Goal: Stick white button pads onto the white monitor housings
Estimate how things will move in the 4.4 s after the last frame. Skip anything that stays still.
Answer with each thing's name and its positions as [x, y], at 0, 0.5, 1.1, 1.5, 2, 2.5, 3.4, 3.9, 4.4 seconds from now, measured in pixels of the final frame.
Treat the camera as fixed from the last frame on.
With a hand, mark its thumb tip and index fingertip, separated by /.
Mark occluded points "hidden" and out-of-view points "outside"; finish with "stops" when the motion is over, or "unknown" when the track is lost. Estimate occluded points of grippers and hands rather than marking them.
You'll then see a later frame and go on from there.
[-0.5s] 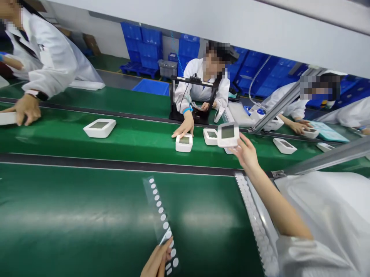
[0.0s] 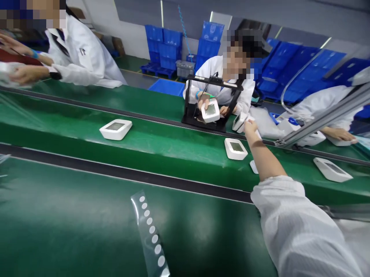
clear strip of white button pads: hidden hidden [104, 259] [99, 256] [104, 201] [106, 197] [149, 228] [174, 267] outside
white monitor housing: [116, 129] [116, 129] [116, 129] [116, 129] [116, 129] [137, 138] outside outside outside

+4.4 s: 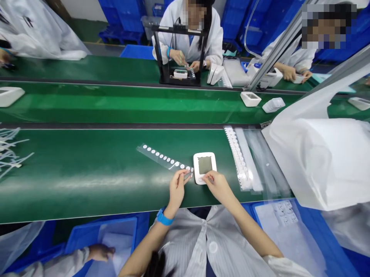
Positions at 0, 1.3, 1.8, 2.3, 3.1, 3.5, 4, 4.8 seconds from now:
right hand: [204, 177]/[204, 181] [203, 178]/[203, 183] [203, 179]/[203, 181] [202, 179]/[202, 178] [203, 186]/[199, 180] [195, 179]/[191, 179] [197, 183]/[194, 184] [216, 177]/[215, 181]

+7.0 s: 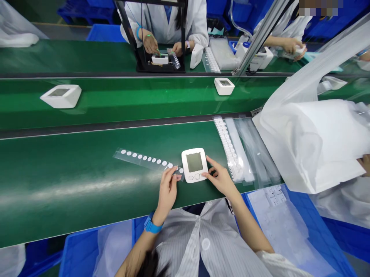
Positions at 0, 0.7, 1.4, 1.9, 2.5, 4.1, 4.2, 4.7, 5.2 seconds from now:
clear strip of white button pads: [149, 160] [148, 159] [146, 160] [143, 162] [140, 164] [113, 157] [110, 157] [112, 158] [159, 159]
white monitor housing: [195, 165] [195, 165] [195, 165] [195, 165] [191, 164] [189, 56] stops
white monitor housing: [61, 95] [61, 95] [61, 95] [61, 95] [61, 95] [61, 95] [69, 56] [118, 79] [200, 160]
left hand: [175, 176]/[179, 168] [179, 171]/[180, 161] [180, 172]/[180, 161] [181, 172]/[180, 161] [177, 171]/[176, 160] [141, 159]/[143, 154] [139, 158]/[141, 153] [145, 160]/[143, 154] [177, 181]/[170, 163]
right hand: [203, 173]/[206, 157] [206, 168]/[203, 156] [202, 173]/[204, 158] [203, 173]/[204, 158] [200, 176]/[201, 155] [142, 90]/[125, 85] [125, 94]/[110, 94] [143, 100]/[144, 71] [192, 160]/[197, 143]

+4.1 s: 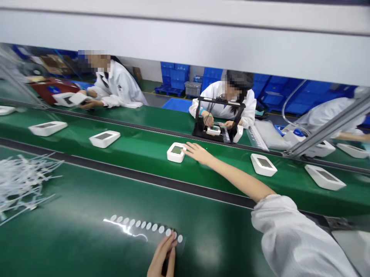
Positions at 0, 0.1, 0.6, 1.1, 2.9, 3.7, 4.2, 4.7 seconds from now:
clear strip of white button pads: [145, 227] [144, 227] [146, 230] [196, 257] [259, 138] [252, 138] stops
white monitor housing: [177, 152] [176, 153] [202, 171] outside [247, 274] stops
left hand: [174, 250]/[175, 237] [173, 250]/[175, 236] [180, 262]/[177, 242] outside [189, 218]/[191, 215] outside unknown
right hand: [194, 156]/[184, 151] [180, 158]/[170, 156] [200, 177]/[208, 152] outside/[257, 265] [268, 137]/[270, 137] [276, 181]/[273, 176] outside/[297, 267] outside

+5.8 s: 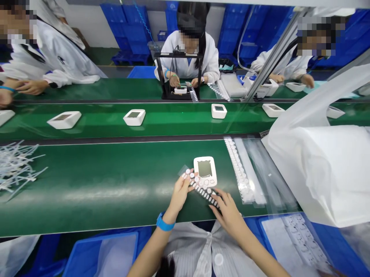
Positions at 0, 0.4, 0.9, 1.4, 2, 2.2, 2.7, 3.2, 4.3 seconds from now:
clear strip of white button pads: [202, 190] [210, 208] [203, 205] [200, 209] stops
left hand: [191, 175]/[193, 170] [202, 188]/[206, 184] [195, 187]/[199, 186] [182, 185]/[185, 183] stops
right hand: [213, 205]/[209, 198] [204, 186]/[197, 185] [195, 188]/[192, 189] [204, 181]/[204, 186] [203, 181]/[202, 185] [203, 181]/[203, 184] [204, 180]/[203, 185] [204, 180]/[202, 185] [208, 180]/[204, 181]

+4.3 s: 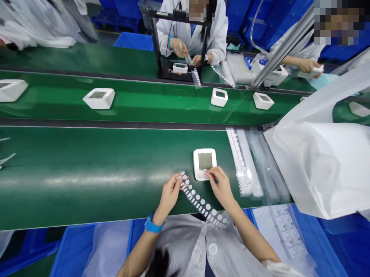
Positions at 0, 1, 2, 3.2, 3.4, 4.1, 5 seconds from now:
clear strip of white button pads: [199, 202] [201, 202] [200, 203] [200, 188] [199, 187] [151, 146] [114, 159]
white monitor housing: [99, 99] [99, 99] [99, 99] [99, 99] [99, 99] [99, 99] [164, 125]
left hand: [182, 178]/[184, 175] [182, 178]/[183, 175] [183, 178]/[184, 176] [199, 188]/[202, 185] [199, 186]/[202, 183] [155, 101]/[151, 104] [165, 136]/[151, 118]
right hand: [209, 174]/[205, 175] [211, 182]/[204, 175] [202, 190]/[203, 174] [202, 186]/[195, 186] [201, 184]/[195, 183] [219, 176]/[217, 178] [215, 173]/[215, 177]

